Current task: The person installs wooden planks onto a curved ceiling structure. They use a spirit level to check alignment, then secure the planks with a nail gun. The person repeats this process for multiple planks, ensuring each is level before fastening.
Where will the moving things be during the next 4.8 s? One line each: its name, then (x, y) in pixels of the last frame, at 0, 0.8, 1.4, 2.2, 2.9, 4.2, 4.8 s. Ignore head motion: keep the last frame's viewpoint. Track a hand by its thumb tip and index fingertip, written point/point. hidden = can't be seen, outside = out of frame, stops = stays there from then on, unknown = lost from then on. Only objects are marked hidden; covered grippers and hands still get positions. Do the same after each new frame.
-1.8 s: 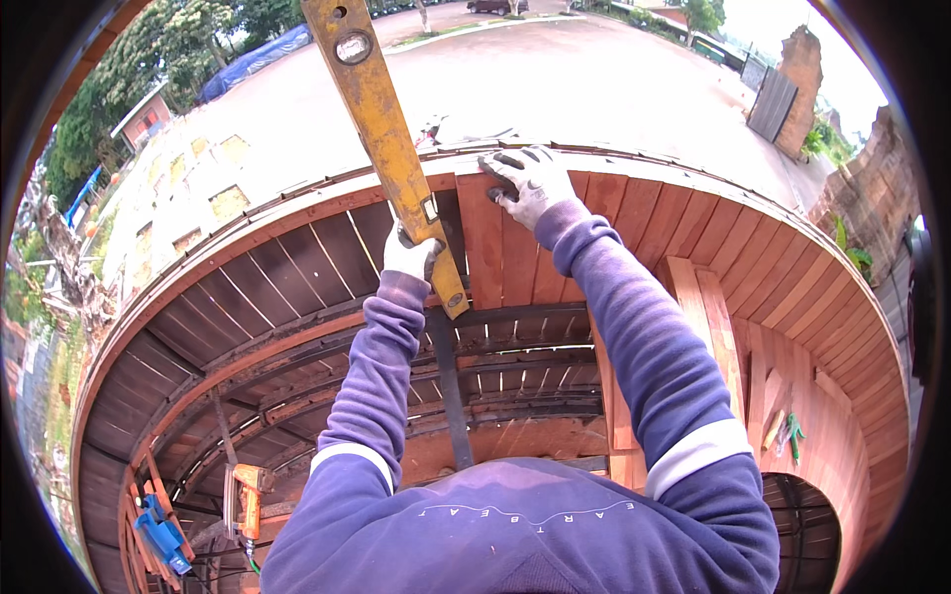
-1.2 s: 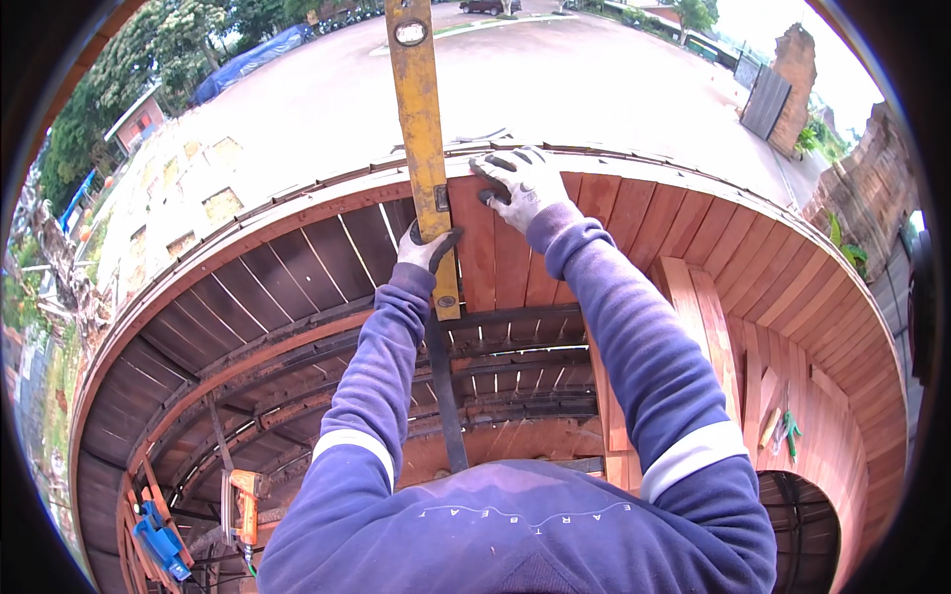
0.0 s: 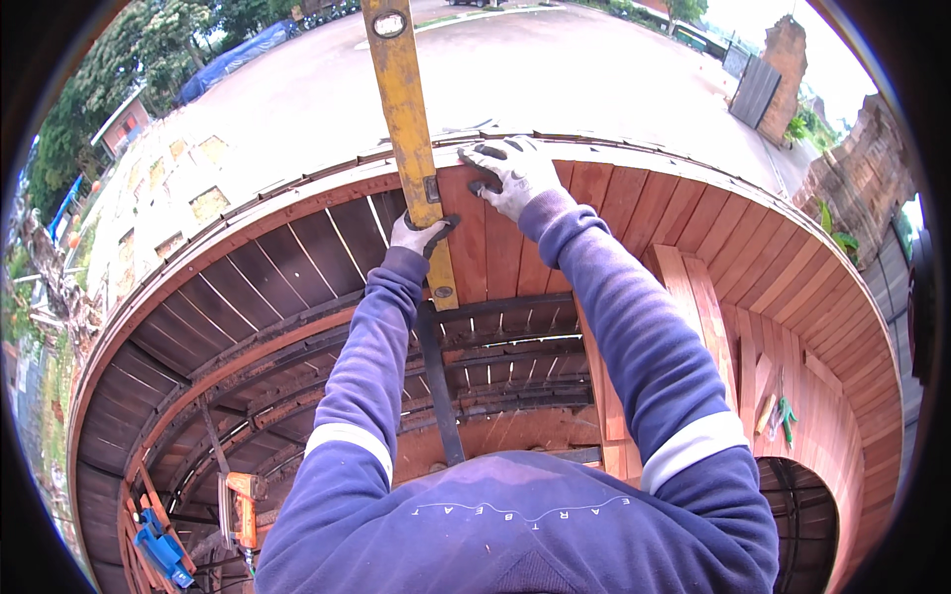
yellow spirit level: (416, 163) (416, 161) (414, 163) (415, 164) (416, 161) (415, 162) (320, 258)
short reddish wooden plank: (465, 238) (466, 236) (464, 237) (466, 237) (466, 236) (466, 232) (426, 288)
left hand: (446, 219)/(439, 211) (447, 221)/(440, 211) (447, 222)/(439, 211) (446, 223)/(438, 211) (447, 221)/(441, 210) (446, 224)/(439, 213) (419, 316)/(407, 295)
right hand: (476, 186)/(468, 153) (477, 185)/(470, 153) (475, 187)/(465, 155) (477, 187)/(468, 152) (489, 192)/(475, 142) (588, 172)/(585, 153) (475, 410)/(512, 328)

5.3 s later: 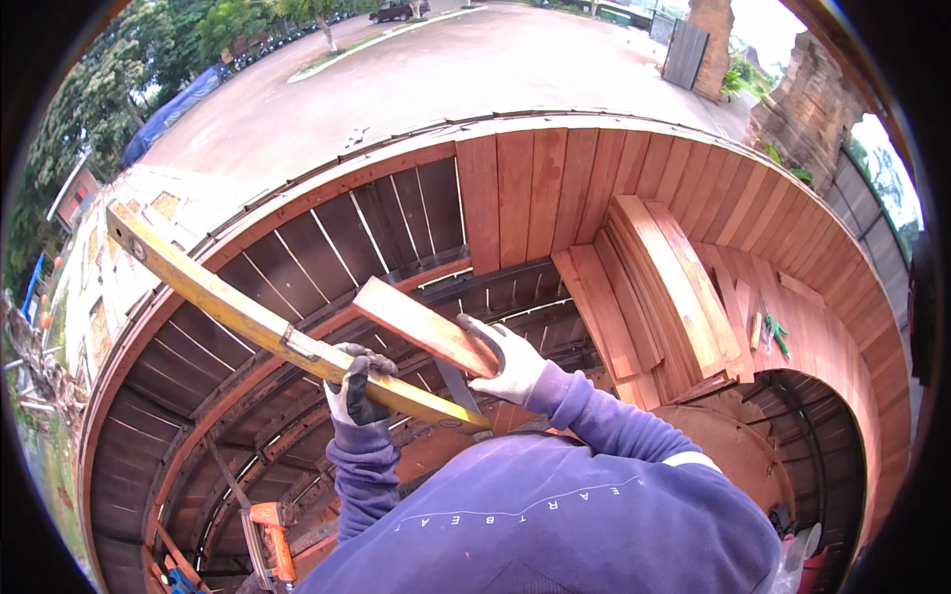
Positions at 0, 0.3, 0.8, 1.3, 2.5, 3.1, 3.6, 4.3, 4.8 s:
yellow spirit level: (275, 334) (237, 367) (241, 373) (236, 374) (355, 183) (424, 150) stops
short reddish wooden plank: (425, 328) (412, 308) (467, 249) (473, 306) (543, 329) (553, 348) stops
left hand: (364, 363)/(355, 348) (298, 371)/(295, 361) (305, 376)/(299, 366) (303, 376)/(296, 367) (420, 219)/(405, 211) (459, 200)/(450, 190) stops
right hand: (477, 383)/(474, 315) (482, 344)/(464, 274) (490, 317)/(512, 261) (491, 356)/(510, 311) (550, 384)/(573, 348) (563, 409)/(582, 364) stops

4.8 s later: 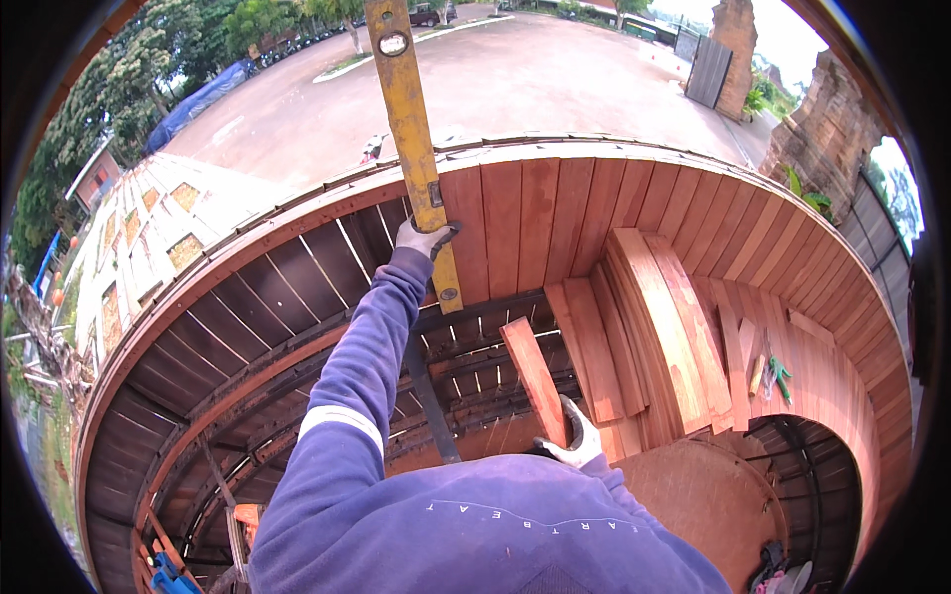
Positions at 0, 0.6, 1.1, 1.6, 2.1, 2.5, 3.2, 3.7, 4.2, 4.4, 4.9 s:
left hand: (453, 226)/(443, 218) (443, 228)/(436, 219) (433, 226)/(426, 217) (436, 229)/(427, 216) (447, 233)/(441, 225) stops

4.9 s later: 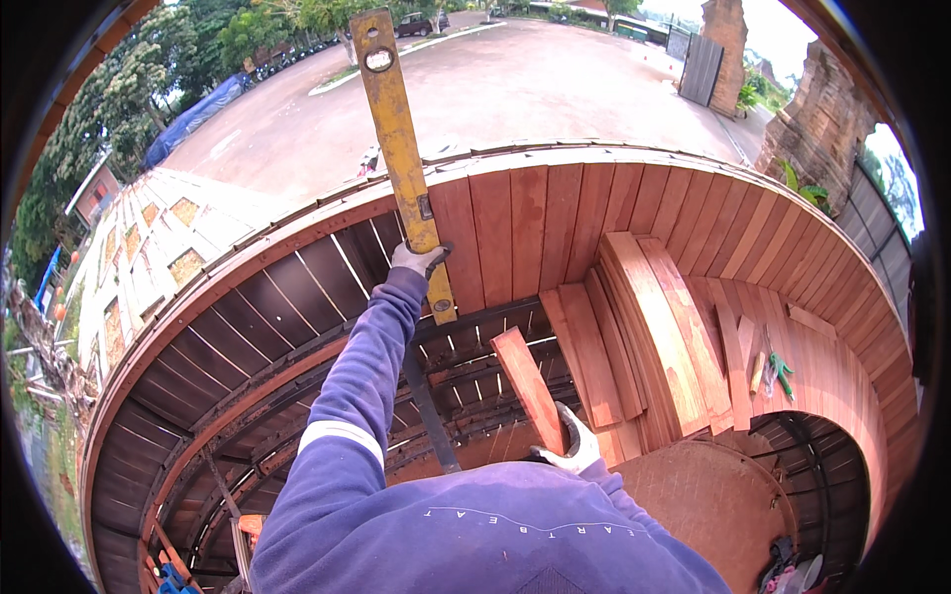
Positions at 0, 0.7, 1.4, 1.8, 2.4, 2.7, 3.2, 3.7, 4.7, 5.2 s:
yellow spirit level: (409, 189) (410, 187) (411, 182) (410, 183) (405, 185) (406, 186) (407, 185) (407, 185) (402, 186) (276, 243)
short reddish wooden plank: (529, 389) (530, 390) (529, 390) (530, 392) (524, 392) (527, 390) (527, 391) (526, 391) (524, 391) (490, 326)
left hand: (445, 246)/(433, 244) (441, 249)/(434, 242) (444, 244)/(434, 238) (442, 243)/(434, 236) (438, 246)/(431, 237) (439, 247)/(433, 238) (440, 246)/(434, 239) (440, 246)/(432, 240) (437, 246)/(433, 238) (355, 287)/(346, 280)

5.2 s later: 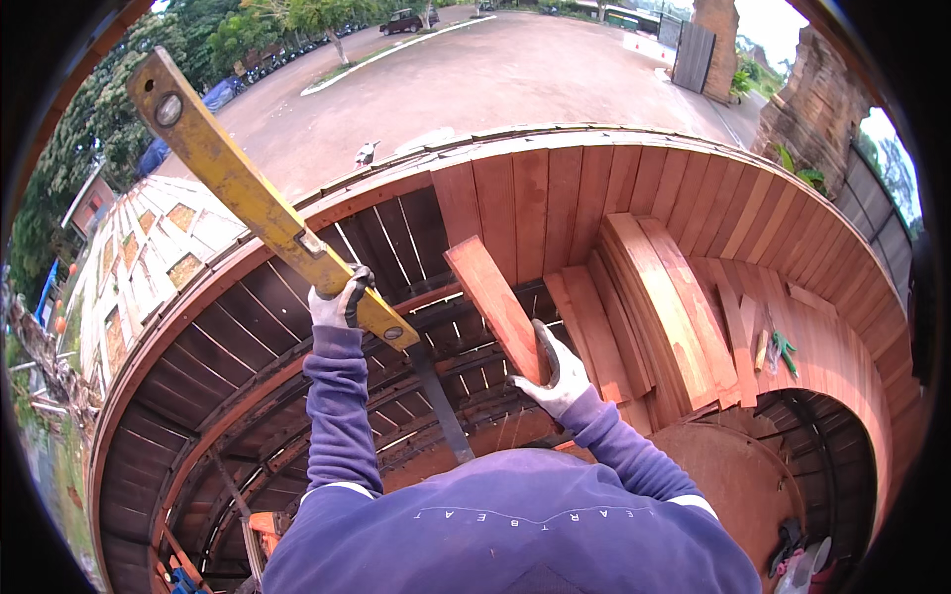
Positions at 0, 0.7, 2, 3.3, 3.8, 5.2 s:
yellow spirit level: (282, 233) (160, 367) (177, 358) (148, 392) (150, 387) (408, 176)
short reddish wooden plank: (498, 307) (406, 304) (469, 330) (430, 342) (403, 349) (523, 392)
left hand: (363, 274)/(353, 267) (235, 363)/(234, 353) (260, 364)/(257, 355) (222, 384)/(214, 375) (228, 378)/(223, 371) (447, 232)/(436, 222)
right hand: (515, 383)/(542, 324) (455, 349)/(475, 289) (477, 385)/(502, 342) (468, 398)/(481, 348) (463, 376)/(471, 315) (546, 448)/(569, 400)

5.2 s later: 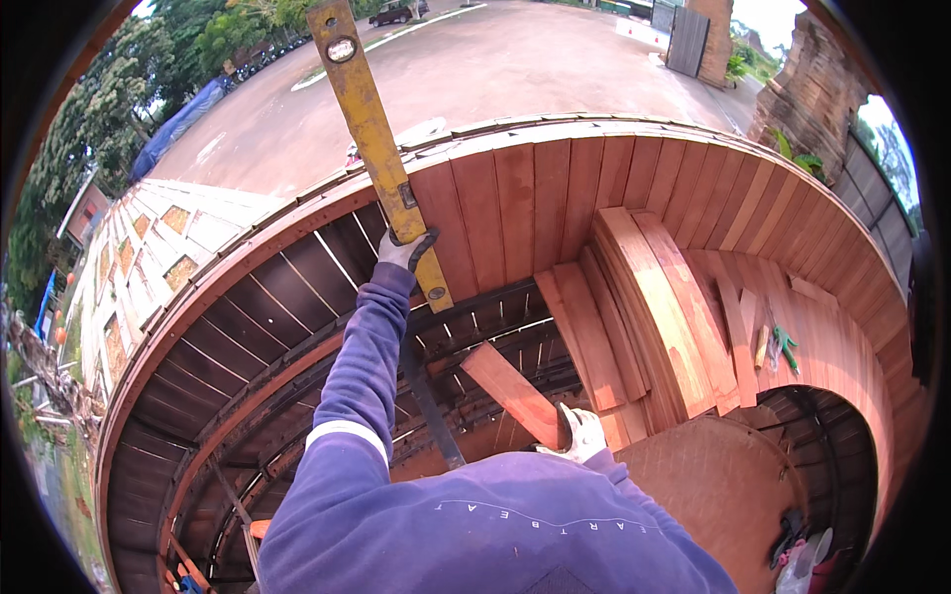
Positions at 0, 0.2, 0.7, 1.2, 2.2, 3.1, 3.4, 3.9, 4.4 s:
left hand: (431, 233)/(419, 223) (427, 234)/(420, 226) (429, 237)/(422, 228) (429, 234)/(416, 217) (430, 214)/(418, 202) (433, 258)/(428, 250) stops

